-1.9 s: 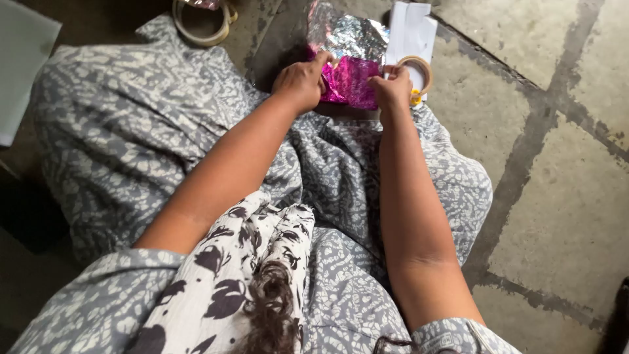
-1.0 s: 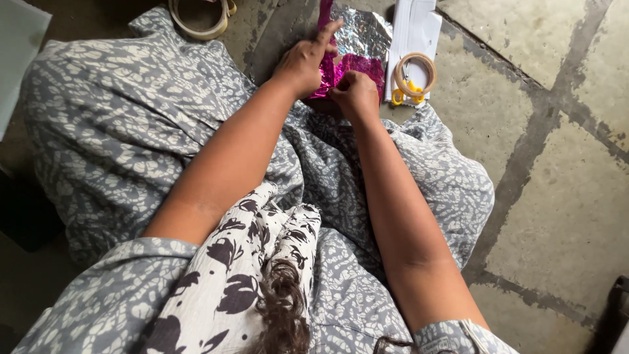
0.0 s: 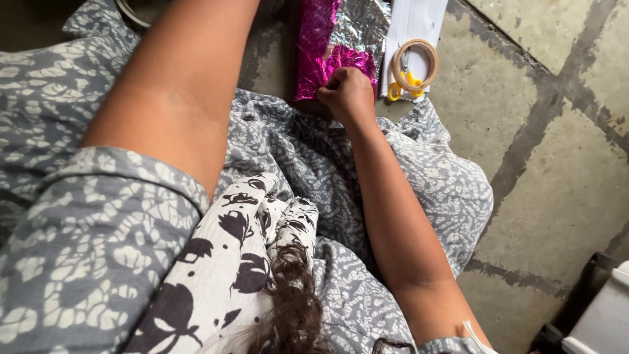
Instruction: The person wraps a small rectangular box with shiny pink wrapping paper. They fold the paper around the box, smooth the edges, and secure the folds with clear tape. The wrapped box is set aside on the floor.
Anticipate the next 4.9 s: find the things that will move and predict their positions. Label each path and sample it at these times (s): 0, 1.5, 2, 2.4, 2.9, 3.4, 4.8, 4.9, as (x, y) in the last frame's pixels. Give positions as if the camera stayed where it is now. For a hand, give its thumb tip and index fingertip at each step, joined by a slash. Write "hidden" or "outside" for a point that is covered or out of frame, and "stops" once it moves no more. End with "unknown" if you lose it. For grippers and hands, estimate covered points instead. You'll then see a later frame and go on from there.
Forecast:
small box in shiny pink wrapping paper: (339, 54) (328, 64) (325, 63) (323, 60) (319, 54) (319, 56) (313, 58) (314, 57)
left hand: (324, 28)/(315, 20) (305, 102)/(302, 102) (312, 105)/(319, 99) (316, 100)/(329, 93) (298, 90)/(317, 74) (295, 82)/(313, 68) (288, 86)/(298, 69) (291, 88)/(300, 72)
right hand: (323, 93)/(331, 92) (338, 102)/(349, 100) (336, 101)/(345, 99) (333, 95)/(345, 92) (325, 91)/(340, 85) (325, 85)/(335, 83) (317, 91)/(321, 89) (316, 91)/(322, 88)

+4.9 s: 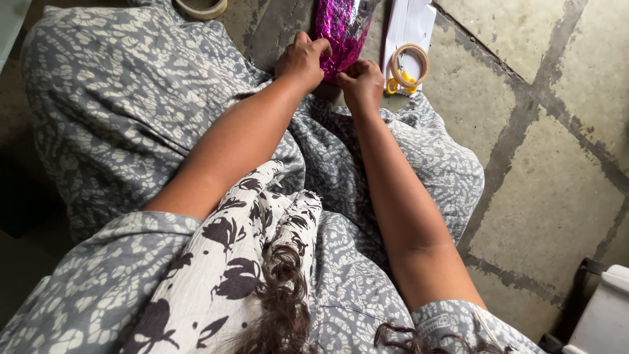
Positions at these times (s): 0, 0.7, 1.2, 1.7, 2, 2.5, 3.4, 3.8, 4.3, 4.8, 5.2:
small box in shiny pink wrapping paper: (341, 42) (344, 39) (346, 36) (344, 42) (345, 43) (345, 34) (334, 44) (328, 43) (327, 38) (329, 42) (334, 42)
left hand: (317, 71)/(326, 56) (320, 76)/(327, 57) (317, 71)/(329, 52) (315, 63)/(304, 65) (318, 54)/(305, 56) (312, 73)/(313, 43) (293, 52)/(288, 47) (298, 59)/(279, 31) (286, 39)/(278, 39) (303, 54)/(283, 35) (305, 48)/(291, 33)
right hand: (340, 75)/(347, 73) (328, 81)/(329, 81) (329, 86)/(327, 82) (332, 82)/(333, 76) (327, 87)/(338, 70) (332, 85)/(336, 60) (335, 75)/(334, 72) (334, 76)/(331, 73) (330, 85)/(304, 56) (323, 84)/(305, 64) (322, 83)/(317, 67)

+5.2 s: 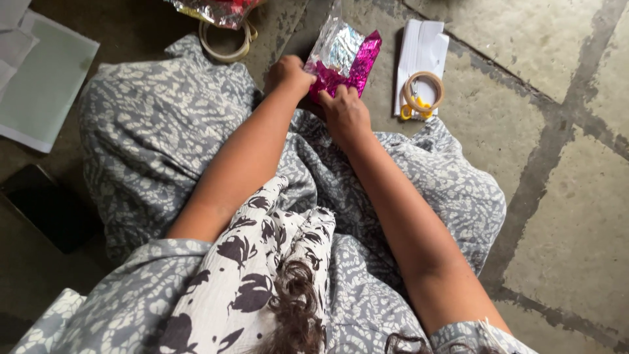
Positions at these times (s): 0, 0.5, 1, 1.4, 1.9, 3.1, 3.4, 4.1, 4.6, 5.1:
small box in shiny pink wrapping paper: (340, 72) (347, 68) (350, 61) (354, 77) (358, 83) (356, 79) (355, 81) stops
left hand: (314, 79)/(301, 67) (329, 90)/(325, 80) (326, 102)/(329, 104) (328, 105)/(328, 108) (325, 102)/(325, 106) (337, 121)/(356, 111) (332, 123)/(355, 108) (332, 122)/(360, 106) (331, 124)/(355, 110) (332, 123)/(352, 110)
right hand: (331, 110)/(325, 96) (317, 111)/(340, 88) (352, 107)/(352, 83) (361, 100)/(368, 91) (360, 115)/(375, 111) (362, 100)/(384, 93) (365, 105)/(385, 92) (362, 105)/(372, 107) (362, 100)/(372, 104) (367, 102)/(386, 95)

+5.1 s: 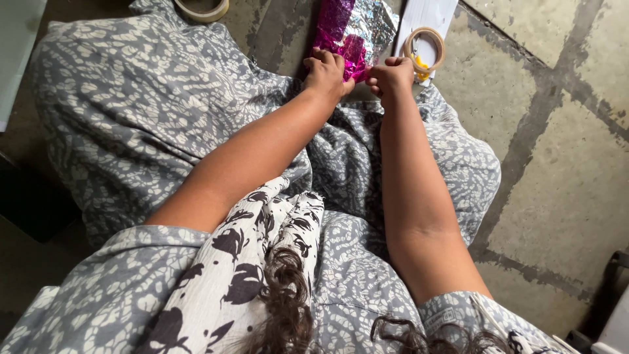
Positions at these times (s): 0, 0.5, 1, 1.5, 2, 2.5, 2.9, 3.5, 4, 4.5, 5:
small box in shiny pink wrapping paper: (352, 46) (350, 40) (353, 31) (356, 28) (351, 27) (358, 26) (356, 24) (350, 34) (348, 28) (351, 30) (354, 20)
left hand: (329, 92)/(350, 78) (347, 43)/(322, 72) (327, 50)/(338, 34) (327, 48)/(336, 35) (337, 36)/(339, 29) (334, 55)/(344, 23) (337, 62)/(312, 29) (339, 61)/(311, 42) (338, 61)/(309, 43) (340, 63)/(310, 42) (340, 57)/(310, 40)
right hand: (368, 68)/(389, 60) (352, 59)/(366, 51) (340, 67)/(356, 56) (332, 85)/(330, 72) (328, 89)/(331, 69) (332, 84)/(333, 68) (336, 79)/(337, 68) (340, 77)/(342, 68) (330, 81)/(334, 66) (340, 72)/(341, 76) (335, 81)/(332, 65)

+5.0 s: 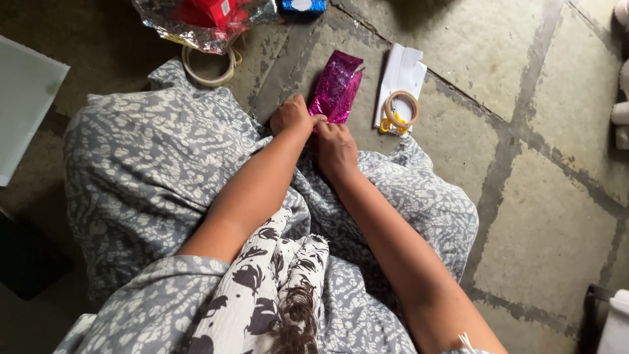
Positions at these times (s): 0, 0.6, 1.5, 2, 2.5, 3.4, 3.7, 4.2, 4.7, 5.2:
small box in shiny pink wrapping paper: (336, 89) (334, 93) (336, 95) (316, 107) (309, 120) stops
left hand: (326, 117)/(299, 105) (295, 110)/(293, 113) (314, 106)/(303, 117) (306, 95)/(305, 109) (288, 83)/(273, 69) (309, 107)/(301, 95) (308, 83)/(297, 83) (321, 75)/(313, 74) (312, 64)/(314, 53) (301, 128)/(309, 117)
right hand: (323, 138)/(320, 125) (322, 136)/(319, 133) (321, 132)/(324, 120) (324, 142)/(322, 125) (315, 153)/(312, 145) (312, 155)/(309, 147) (311, 155)/(308, 147) (308, 157)/(307, 149) (311, 159)/(307, 150) (314, 154)/(308, 146)

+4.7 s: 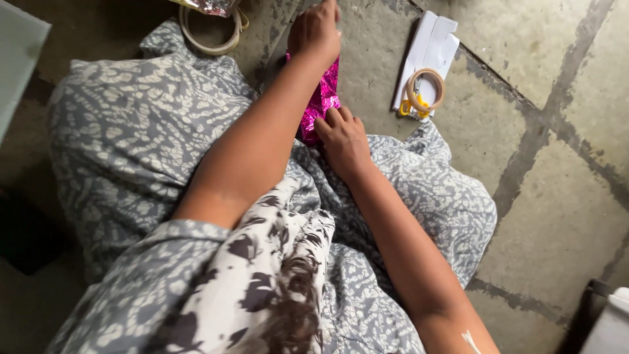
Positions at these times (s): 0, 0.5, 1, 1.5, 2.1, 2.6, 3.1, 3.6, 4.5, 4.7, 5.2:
small box in shiny pink wrapping paper: (320, 100) (321, 95) (325, 95) (322, 87) (332, 84) (330, 81) (329, 79) (344, 72) (334, 88) stops
left hand: (329, 29)/(332, 16) (314, 102)/(323, 90) (307, 119)/(326, 97) (316, 95)/(309, 71) (313, 83)/(295, 71) (313, 75)/(298, 68) (322, 81)/(316, 75) (331, 80)/(340, 58) (321, 90)/(311, 82) (322, 86)/(317, 75) (324, 83)/(316, 71)
right hand: (324, 136)/(320, 126) (327, 131)/(321, 122) (327, 124)/(322, 111) (333, 95)/(330, 72) (339, 77)/(346, 62) (339, 80)/(358, 84) (340, 83)/(354, 89) (363, 81)/(360, 74) (347, 96)/(360, 78) (348, 96)/(359, 77) (352, 90)/(358, 86)

